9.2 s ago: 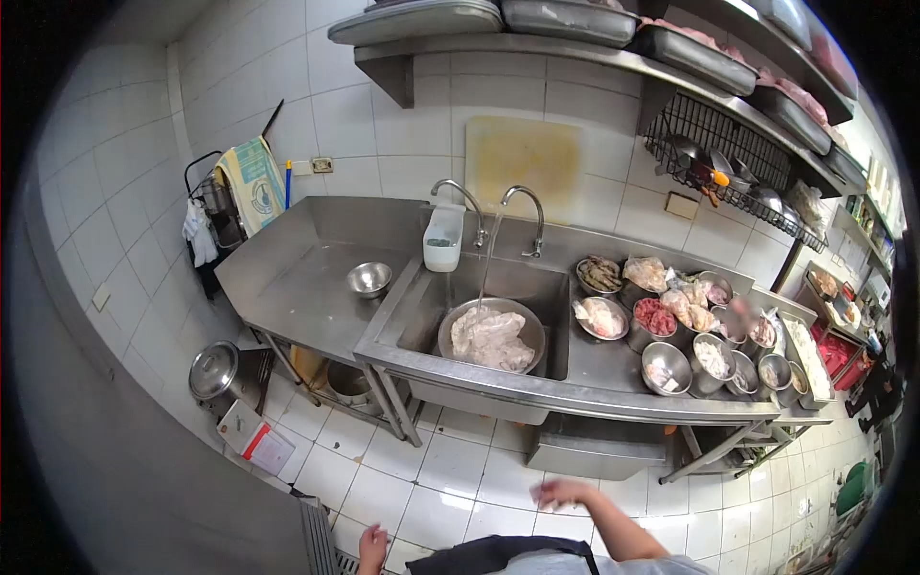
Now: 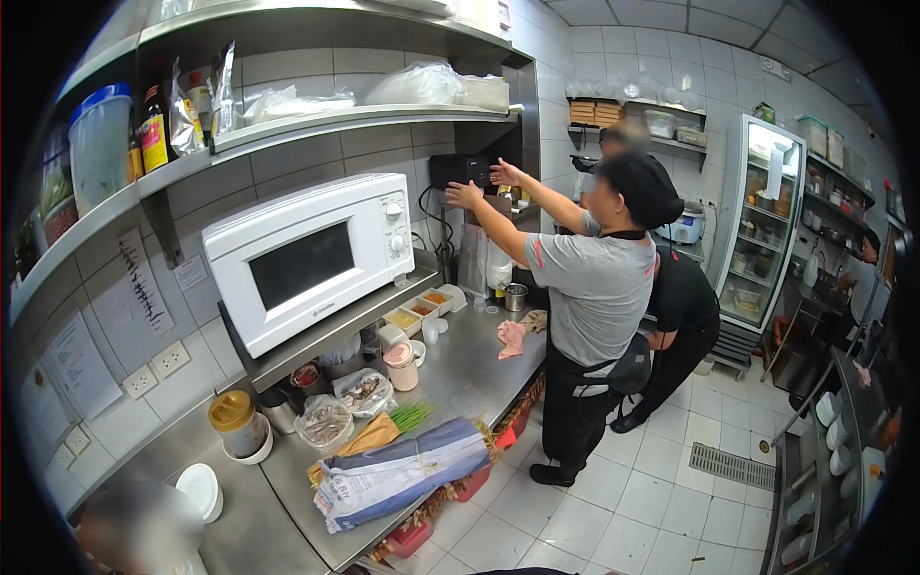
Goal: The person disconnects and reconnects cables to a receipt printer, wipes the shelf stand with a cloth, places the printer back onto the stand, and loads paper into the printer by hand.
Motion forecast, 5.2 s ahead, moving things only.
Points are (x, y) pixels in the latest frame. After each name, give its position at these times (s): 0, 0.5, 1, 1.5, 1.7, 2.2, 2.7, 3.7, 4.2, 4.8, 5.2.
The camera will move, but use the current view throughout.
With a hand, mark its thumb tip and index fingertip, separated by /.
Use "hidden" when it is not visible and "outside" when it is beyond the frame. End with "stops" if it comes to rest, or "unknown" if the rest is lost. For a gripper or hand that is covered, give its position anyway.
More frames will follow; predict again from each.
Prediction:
green onion bundle in blue and white wrapping: (402, 471) (402, 471) (402, 471) (402, 471) (402, 471) (402, 471) (402, 471) (402, 471) (406, 467) (352, 482) (355, 485)
right hand: outside (564, 526)/(560, 523) (586, 533)/(582, 532) (577, 539)/(572, 538) (577, 535)/(572, 533) (577, 537)/(572, 537) (577, 538)/(573, 539) (539, 479)/(536, 472) (465, 442)/(481, 427) (431, 468)/(435, 445) (435, 473)/(432, 452)

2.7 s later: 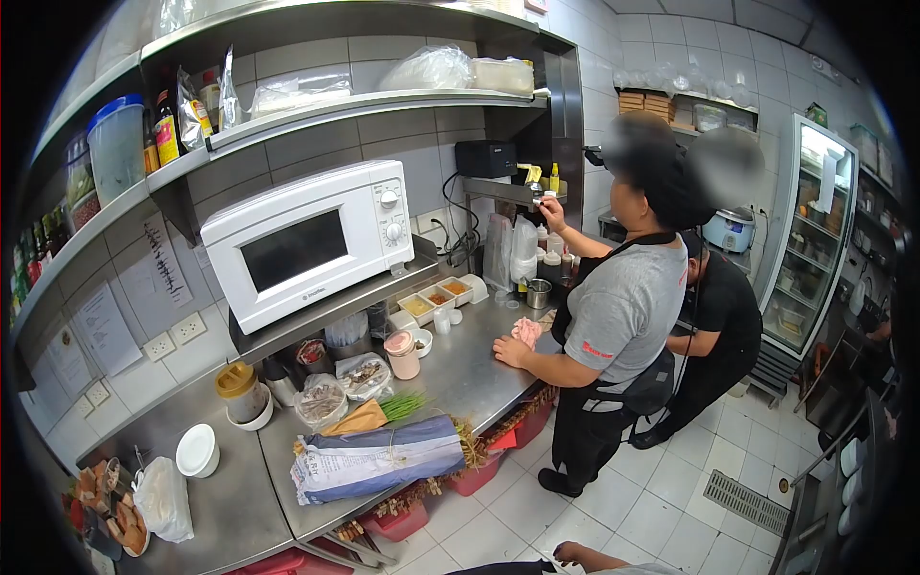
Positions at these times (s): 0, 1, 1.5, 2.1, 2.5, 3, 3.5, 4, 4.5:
green onion bundle in blue and white wrapping: (381, 459) (381, 459) (384, 455) (333, 461) (335, 464) (334, 466) (334, 468) (336, 468) (316, 482)
right hand: (553, 559)/(551, 559) (514, 493)/(516, 485) (437, 442)/(462, 428) (408, 460)/(417, 439) (410, 466)/(413, 445) unknown

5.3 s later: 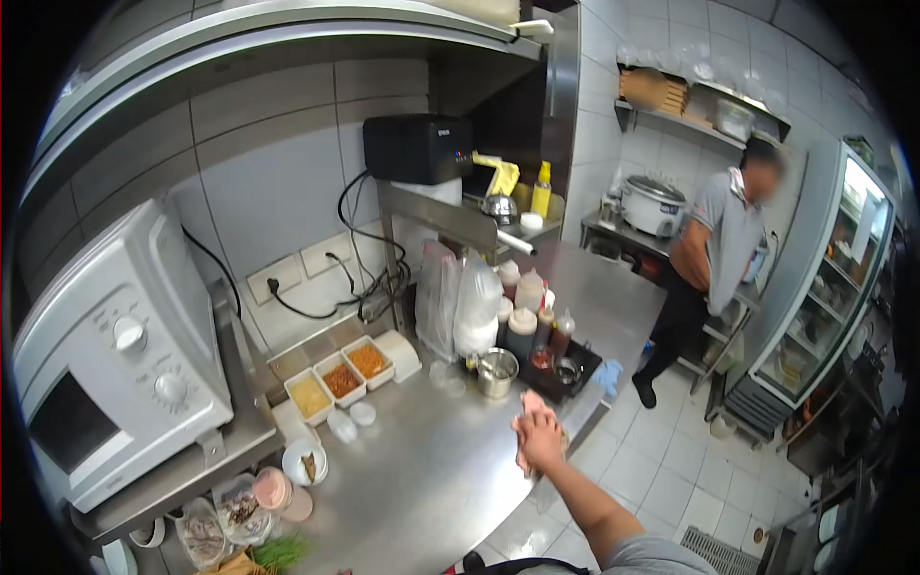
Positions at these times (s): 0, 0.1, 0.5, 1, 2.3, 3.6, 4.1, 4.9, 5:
pink cloth: (530, 424) (526, 422) (507, 413) (535, 408) (521, 417) stops
white marker pen: (515, 241) (515, 241) (515, 241) (515, 241) (604, 337) (578, 314) stops
smartphone with yellow cloth: (499, 174) (499, 174) (499, 174) (499, 174) (499, 174) (506, 188) (493, 180) (617, 252) (611, 277)

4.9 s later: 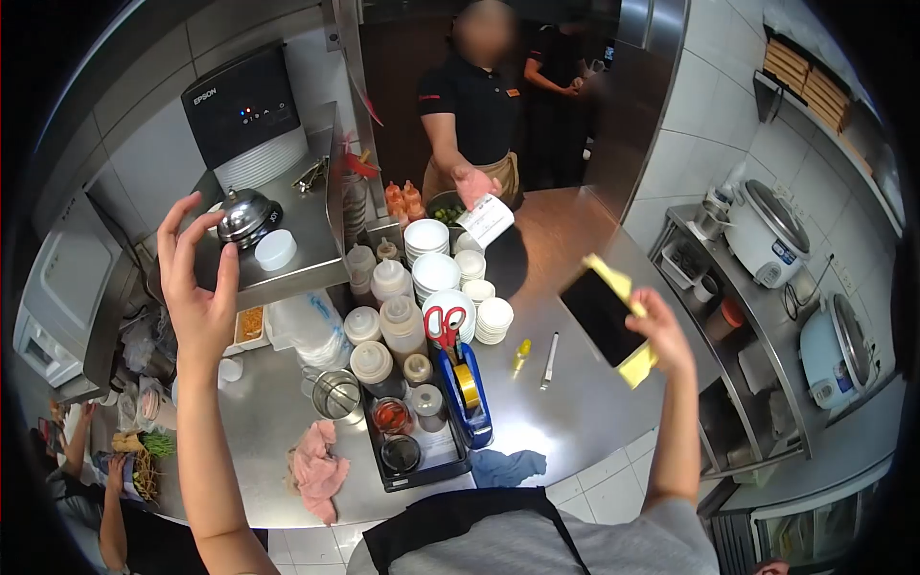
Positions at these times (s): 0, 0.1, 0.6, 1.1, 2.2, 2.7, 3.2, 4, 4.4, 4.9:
smartphone with yellow cloth: (608, 319) (605, 340) (580, 351) (575, 357) stops
silver service bell: (247, 217) (247, 217) (247, 217) (247, 217) hidden (254, 181) (554, 442) (551, 410) stops
bunch of metal keys: (310, 178) (310, 178) (322, 174) (284, 129) hidden hidden (490, 361) hidden hidden hidden
white plastic cap: (275, 249) (275, 249) (275, 249) (275, 249) (275, 249) (275, 249) (291, 239) (489, 356) (531, 378) (531, 378)
small white plastic cap: (214, 217) (214, 217) (214, 217) (214, 217) (214, 217) (238, 229) (279, 248) hidden hidden hidden
left hand: (229, 246)/(224, 212) (225, 246)/(223, 215) (302, 191)/(299, 141) (250, 114)/(265, 111) (188, 314)/(197, 292) (216, 214)/(230, 199) (305, 246)/(304, 220) (547, 417)/(539, 375) (248, 564)/(337, 492) (108, 149)/(137, 124)
right hand: (627, 322)/(631, 302) (617, 341)/(622, 326) (582, 360)/(596, 344) (623, 233)/(585, 211) (204, 238)/(210, 192) (239, 155)/(248, 141) (542, 442)/(552, 421) (574, 416)/(582, 390) (475, 441)/(423, 331) (197, 60)/(286, 30)

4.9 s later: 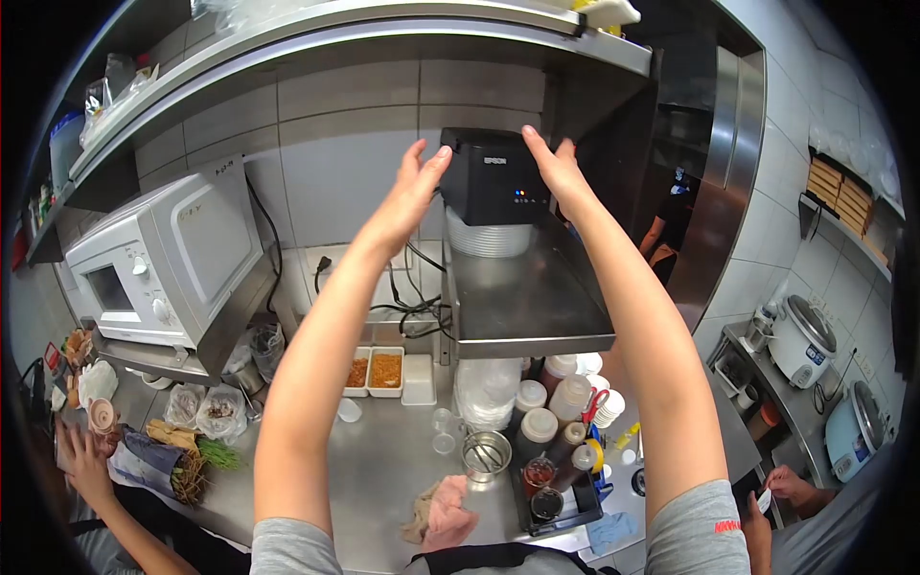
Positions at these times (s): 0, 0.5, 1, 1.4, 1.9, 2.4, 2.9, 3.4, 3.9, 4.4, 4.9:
black Epson receipt printer: (494, 175) (497, 178) (430, 147) (321, 238) (358, 402) (381, 451) (351, 438) (351, 438) (359, 436) stops
left hand: (442, 149)/(424, 141) (465, 141)/(444, 154) (341, 176)/(394, 150) (225, 323)/(282, 279) (309, 423)/(331, 379) (314, 420)/(345, 415) (286, 409)/(288, 404) (287, 442)/(285, 433) (349, 423)/(350, 406) stops
right hand: (524, 131)/(563, 142) (535, 140)/(536, 161) (424, 117)/(465, 98) (290, 343)/(311, 251) (375, 472)/(440, 386) (386, 492)/(428, 449) (421, 508)/(413, 487) (392, 430)/(392, 417) (379, 401)/(380, 427) (375, 407)/(377, 433) (408, 401)/(391, 412)

